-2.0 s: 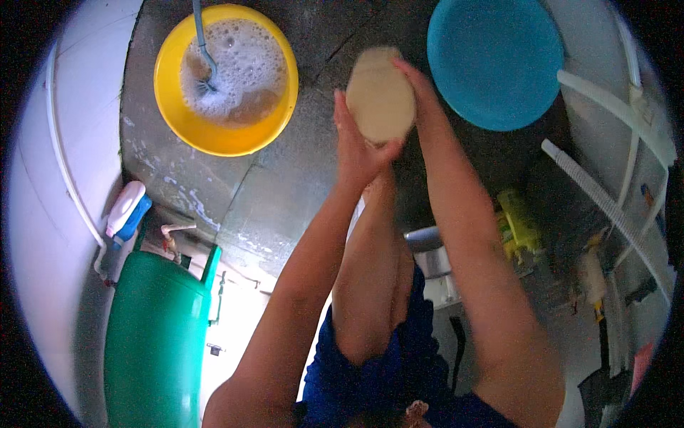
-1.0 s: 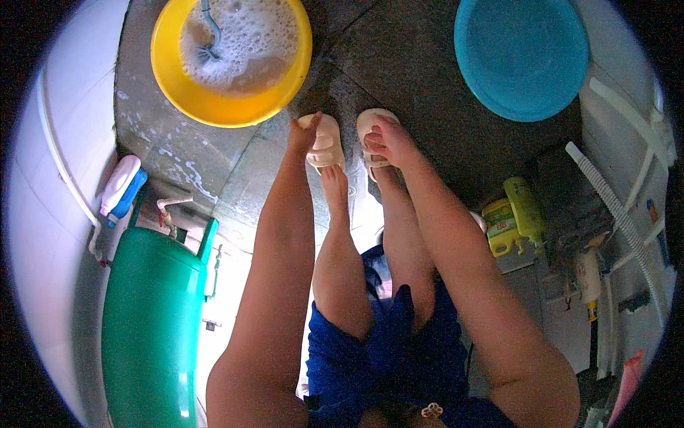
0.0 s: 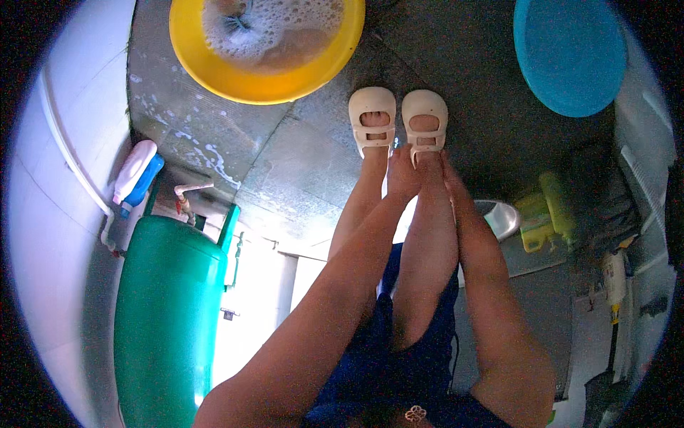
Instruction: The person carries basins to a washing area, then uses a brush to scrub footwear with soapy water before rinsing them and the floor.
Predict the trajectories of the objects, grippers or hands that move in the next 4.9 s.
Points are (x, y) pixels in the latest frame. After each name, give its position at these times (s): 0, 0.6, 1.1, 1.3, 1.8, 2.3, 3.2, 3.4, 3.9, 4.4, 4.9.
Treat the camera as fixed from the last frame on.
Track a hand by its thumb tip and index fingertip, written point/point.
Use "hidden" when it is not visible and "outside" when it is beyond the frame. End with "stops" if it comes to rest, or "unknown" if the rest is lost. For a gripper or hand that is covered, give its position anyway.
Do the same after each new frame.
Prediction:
cream slipper: (425, 122) (405, 102) (451, 69) (501, 52) (481, 44) (487, 76) (435, 121) (441, 124) (420, 123) (425, 124) (431, 120)
left hand: (424, 162)/(409, 146) (378, 148)/(369, 139) (326, 143)/(325, 141) (372, 158)/(374, 153) (380, 159)/(385, 149) (287, 197)/(281, 177) (295, 200)/(294, 194) (293, 193)/(293, 186) (289, 205)/(289, 200) (306, 209)/(306, 203) (309, 200)/(310, 195)
right hand: (443, 149)/(431, 154) (427, 127)/(426, 129) (472, 72)/(450, 59) (525, 58)/(502, 38) (513, 46)/(489, 32) (495, 69)/(483, 41) (429, 132)/(432, 129) (450, 142)/(446, 145) (429, 145)/(437, 121) (443, 148)/(451, 123) (437, 110)/(446, 78)

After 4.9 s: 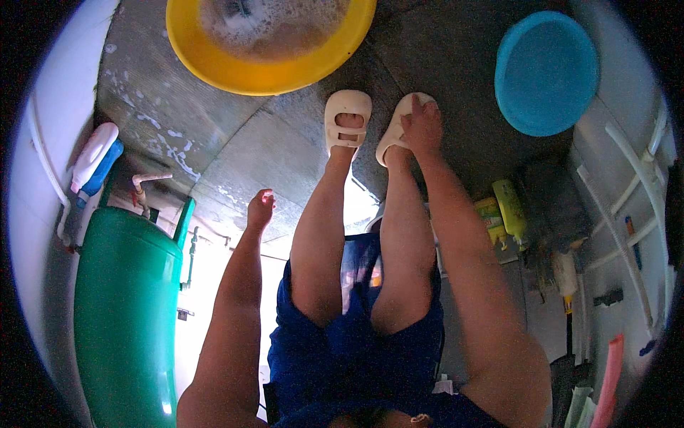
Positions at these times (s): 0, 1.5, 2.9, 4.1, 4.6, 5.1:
cream slipper: (406, 126) (301, 140) stops
yellow plastic basin: (271, 21) (252, 17) (227, 177) (193, 178) (181, 173) (194, 154)
long-handled blue scrub brush: (239, 5) outside (230, 22) outside outside hidden
left hand: (271, 196)/(271, 191) (273, 84)/(268, 81) (292, 198)/(290, 188) (277, 228)/(274, 207) (262, 221)/(261, 202) (272, 216)/(269, 194)
right hand: (407, 117)/(421, 89) outside (245, 46)/(230, 39) outside outside outside

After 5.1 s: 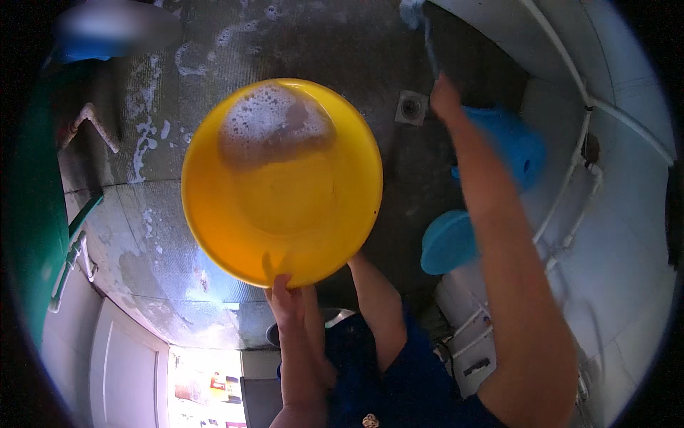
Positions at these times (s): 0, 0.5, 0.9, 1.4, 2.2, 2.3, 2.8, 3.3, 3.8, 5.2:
yellow plastic basin: (282, 183) (236, 187) (184, 210) (193, 217) (193, 211) (191, 217) (210, 198) (235, 196) (229, 201) (241, 161)
long-handled blue scrub brush: (430, 48) (386, 146) (322, 162) (288, 101) (351, 86) (364, 129) (351, 158) (402, 25) (398, 15) (351, 52)
left hand: (288, 281)/(273, 259) (256, 280)/(250, 260) (224, 292)/(219, 276) (235, 294)/(230, 279) (232, 294)/(229, 278) (232, 295)/(228, 279) (243, 288)/(234, 268) (254, 285)/(248, 264) (251, 292)/(242, 272) (251, 273)/(240, 247)
right hand: (435, 89)/(436, 78) (394, 177)/(403, 157) (335, 208)/(341, 187) (296, 174)/(304, 155) (369, 132)/(376, 133) (375, 170)/(380, 168) (362, 198)/(369, 190) (432, 50)/(441, 65) (421, 35)/(424, 36) (377, 92)/(382, 109)

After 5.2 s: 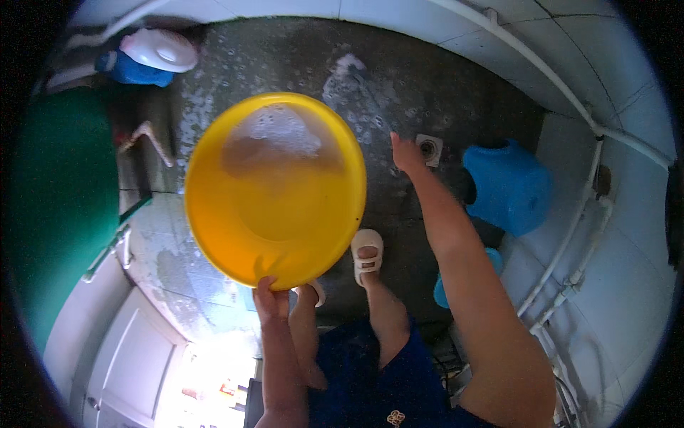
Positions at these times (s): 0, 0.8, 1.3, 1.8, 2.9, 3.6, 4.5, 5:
yellow plastic basin: (276, 192) (217, 149) (198, 151) (179, 198) (183, 215) (180, 268) (181, 259) (211, 199)
long-handled blue scrub brush: (372, 102) (317, 125) (288, 102) (240, 74) (240, 97) (202, 145) (270, 156) (324, 90)
left hand: (274, 278)/(268, 259) (185, 218)/(180, 197) (163, 226)/(161, 204) (162, 270)/(157, 253) (167, 287)/(164, 270) (173, 336)/(172, 320) (176, 328)/(174, 309) (191, 281)/(184, 255)
right hand: (393, 138)/(399, 152) (328, 152)/(331, 147) (304, 136)/(306, 135) (250, 114)/(255, 109) (258, 140)/(263, 135) (233, 161)/(237, 154) (290, 191)/(299, 186) (340, 132)/(346, 135)

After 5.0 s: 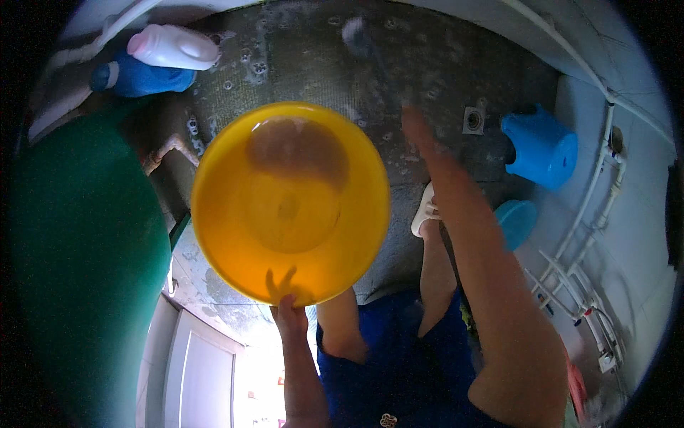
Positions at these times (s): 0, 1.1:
yellow plastic basin: (291, 204) (353, 164)
long-handled blue scrub brush: (381, 71) (448, 87)
left hand: (295, 297)/(274, 272) (369, 242)/(344, 223)
right hand: (407, 113)/(408, 114) (468, 128)/(469, 125)

